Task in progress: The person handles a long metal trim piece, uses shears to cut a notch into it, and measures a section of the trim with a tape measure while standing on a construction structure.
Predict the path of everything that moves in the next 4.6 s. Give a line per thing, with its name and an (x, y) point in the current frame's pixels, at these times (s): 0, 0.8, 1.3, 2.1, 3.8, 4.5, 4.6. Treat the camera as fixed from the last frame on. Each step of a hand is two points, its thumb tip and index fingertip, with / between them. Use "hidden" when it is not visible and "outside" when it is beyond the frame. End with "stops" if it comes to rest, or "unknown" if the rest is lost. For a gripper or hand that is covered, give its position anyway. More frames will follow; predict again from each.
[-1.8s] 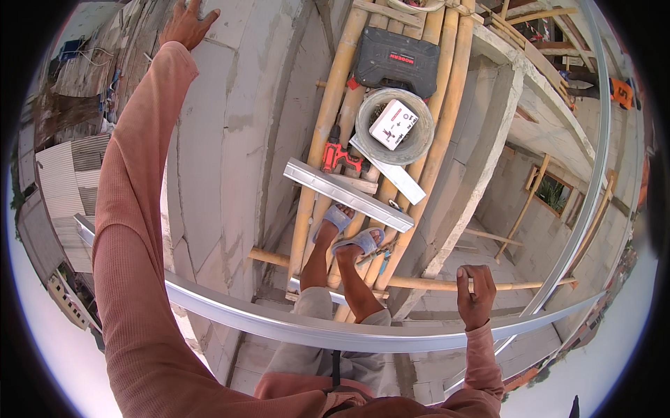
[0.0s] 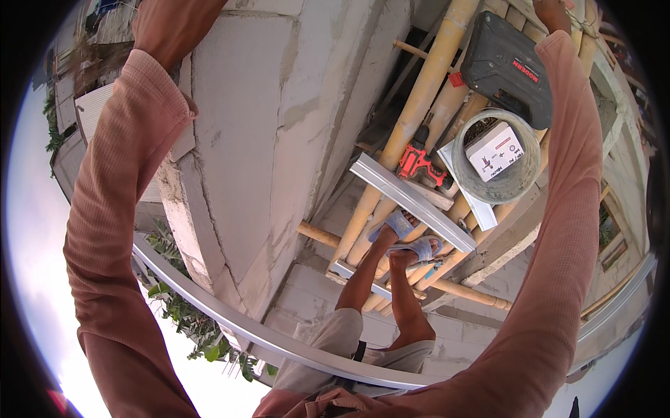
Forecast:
yellow and black tape measure: hidden hidden hidden hidden (569, 198) (560, 271) (557, 282)
white bucket with tools: hidden (607, 80) (622, 168) (582, 216) (577, 235) stops

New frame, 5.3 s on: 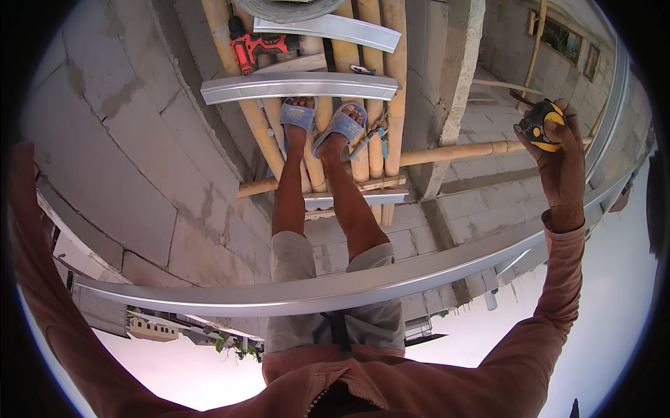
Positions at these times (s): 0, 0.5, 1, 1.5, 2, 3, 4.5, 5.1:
short silver metal trim piece: (330, 27) (330, 27) (330, 27) (292, 19) (407, 70) (287, 75) (320, 89) (320, 89)
yellow and black tape measure: (542, 125) (496, 308) (354, 184) (344, 165) (350, 167) (344, 153) (325, 146) (279, 115)
left hand: (138, 75)/(142, 72) (278, 161)/(281, 149) (334, 65)/(345, 40) (346, 33)/(365, 8) outside (271, 27)/(251, 45) (348, 134)/(338, 121) (291, 122)/(283, 120)
right hand: (551, 122)/(548, 96) (504, 308)/(509, 295) (367, 187)/(362, 172) (368, 160)/(353, 150) (373, 162)/(366, 151) (361, 152)/(375, 129) (353, 141)/(345, 140) (372, 127)/(367, 126)

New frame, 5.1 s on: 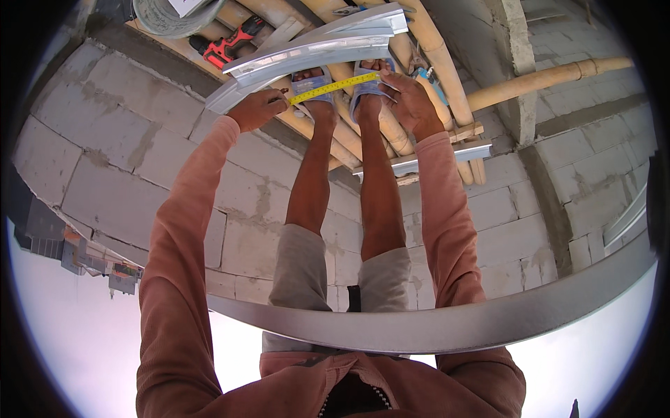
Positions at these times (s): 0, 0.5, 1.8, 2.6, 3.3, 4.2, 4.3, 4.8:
yellow and black tape measure: (278, 101) (277, 96) (296, 66) (298, 51) (293, 52) (291, 52) (287, 53) (298, 65)
black marker pen: hidden hidden hidden (436, 59) (428, 47) (383, 21) (371, 21) hidden
left hand: (286, 105)/(284, 105) (284, 98)/(282, 96) (305, 69)/(303, 64) (306, 51)/(300, 48) (301, 52)/(297, 46) (298, 51)/(290, 47) (296, 52)/(288, 46) (307, 66)/(299, 61)
right hand: (385, 72)/(382, 72) (551, 226)/(546, 214) (607, 353)/(616, 343) (432, 46)/(429, 47) (416, 36)/(418, 35) (365, 27)/(366, 24) (360, 28)/(361, 26) (379, 2)/(372, 9)

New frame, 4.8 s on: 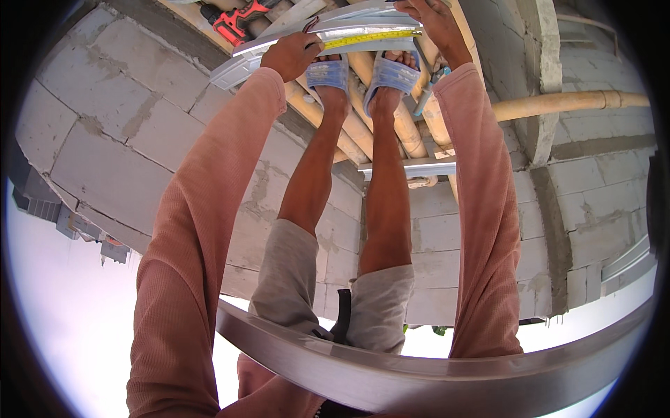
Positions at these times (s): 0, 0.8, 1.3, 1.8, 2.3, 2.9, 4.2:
short silver metal trim piece: (333, 29) (329, 25) (333, 45) stops
yellow and black tape measure: (312, 46) (311, 40) (311, 39) (309, 37) (310, 37) (315, 62) (320, 63)
black marker pen: hidden hidden (381, 11) (378, 13) (377, 15) (455, 52) (389, 39)
left hand: (321, 48)/(314, 43) (320, 40)/(314, 34) (318, 38)/(312, 32) (318, 38)/(310, 33) (318, 37)/(309, 33) (324, 63)/(319, 58) (325, 61)/(322, 59)
right hand: outside outside (375, 10)/(375, 8) (378, 15)/(387, 17) (377, 16)/(387, 19) (433, 47)/(432, 42) (375, 47)/(381, 45)

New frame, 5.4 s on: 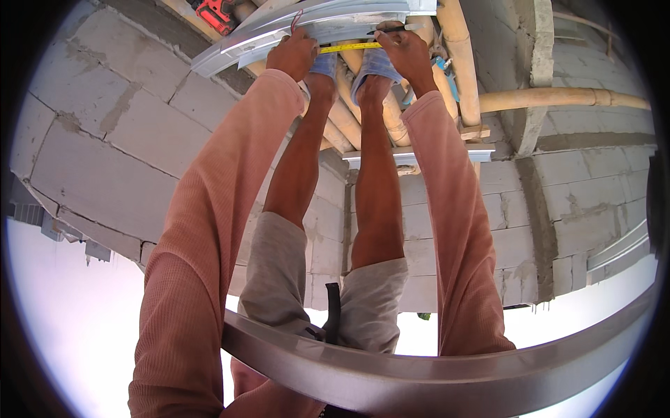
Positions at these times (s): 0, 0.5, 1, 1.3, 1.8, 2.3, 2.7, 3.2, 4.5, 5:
yellow and black tape measure: (311, 50) (312, 71) (312, 73) (313, 71) (311, 86) (197, 41) (176, 13) outside outside outside
black marker pen: (394, 29) (392, 39) (387, 42) (389, 42) (454, 47) (459, 41) (518, 222) hidden hidden hidden
left hand: (315, 54)/(314, 48) (317, 75)/(315, 67) (319, 74)/(317, 67) (319, 74)/(317, 67) (311, 86)/(311, 77) (201, 18)/(202, 2) outside unknown
right hand: (375, 36)/(380, 37) (371, 44)/(374, 39) (370, 46)/(375, 37) (371, 46)/(376, 37) (429, 36)/(430, 31) (439, 50)/(452, 35) (513, 218)/(512, 211) unknown

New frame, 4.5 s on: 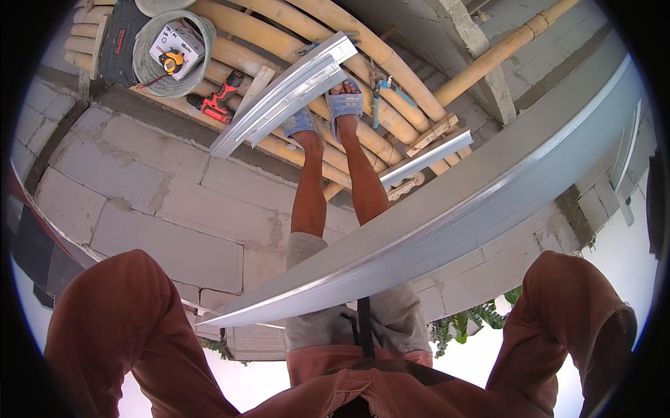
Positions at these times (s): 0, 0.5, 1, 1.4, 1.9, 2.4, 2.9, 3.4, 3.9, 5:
blue-handled metal shears: (384, 90) (384, 90) (384, 90) (384, 90) (399, 112) (471, 243) (475, 254) (467, 296) (492, 302) (468, 308)

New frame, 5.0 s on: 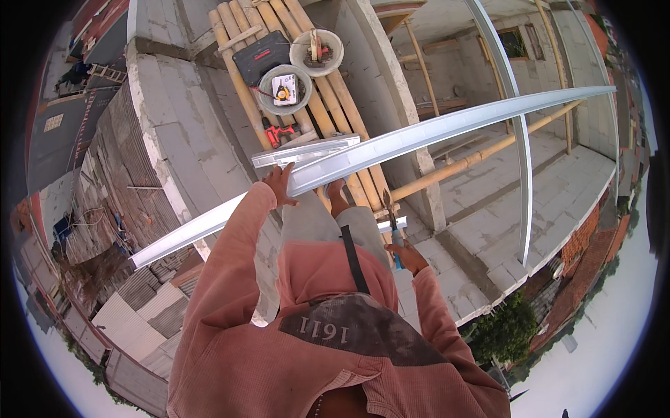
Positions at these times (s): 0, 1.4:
blue-handled metal shears: (395, 232) (366, 234)
left hand: (296, 205)/(290, 164) (307, 157)/(310, 148)
right hand: (387, 246)/(398, 244) (369, 270)/(373, 273)

